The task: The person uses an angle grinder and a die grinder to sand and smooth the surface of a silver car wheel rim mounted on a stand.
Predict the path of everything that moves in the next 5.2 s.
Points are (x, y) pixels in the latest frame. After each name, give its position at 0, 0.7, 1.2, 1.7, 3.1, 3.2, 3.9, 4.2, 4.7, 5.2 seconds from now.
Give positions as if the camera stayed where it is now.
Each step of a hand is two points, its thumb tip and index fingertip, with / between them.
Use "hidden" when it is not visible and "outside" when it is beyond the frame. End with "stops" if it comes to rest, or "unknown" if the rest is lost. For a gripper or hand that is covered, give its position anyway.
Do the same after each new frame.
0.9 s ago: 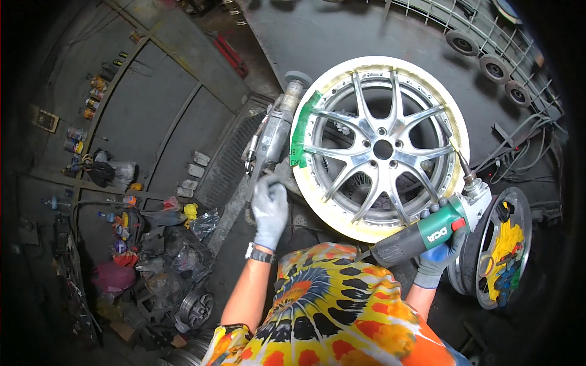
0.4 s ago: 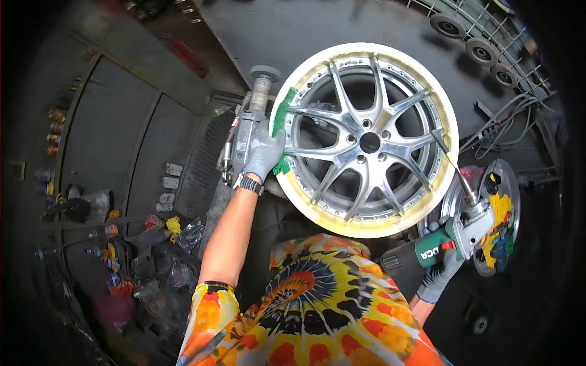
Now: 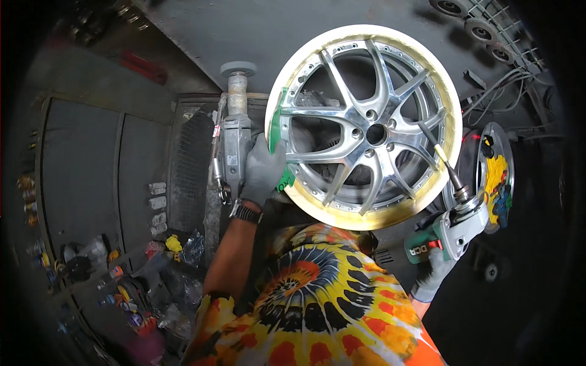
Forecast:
green and silver angle grinder with sanding spindle: (453, 231) hidden hidden (386, 259) (349, 258) (349, 257) (318, 244) (316, 248) (310, 252) (317, 252)
left hand: (283, 140)/(271, 138) (259, 123)/(262, 122) (275, 106)/(277, 117) (270, 130)/(275, 134) (292, 179)/(288, 181) (292, 180)/(288, 182) (296, 221)/(330, 226) (292, 217)/(331, 235) (286, 215)/(326, 237) (294, 211)/(336, 235)

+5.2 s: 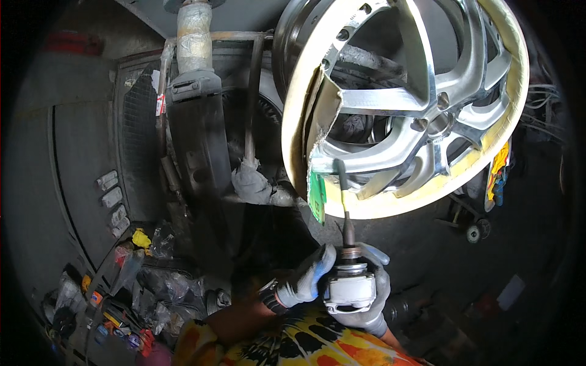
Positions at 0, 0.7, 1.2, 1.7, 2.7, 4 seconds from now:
green and silver angle grinder with sanding spindle: (349, 285) (340, 285) (345, 278) (341, 281) (334, 279) (342, 278)
left hand: (321, 245)/(369, 255) (308, 248)/(363, 253) (312, 225)/(362, 241) (304, 231)/(363, 248) (284, 229)/(354, 244) (302, 231)/(350, 246)
right hand: (322, 300)/(353, 253) (320, 293)/(355, 257) (319, 289)/(365, 253) (316, 298)/(355, 249) (318, 298)/(345, 249) (319, 298)/(353, 248)

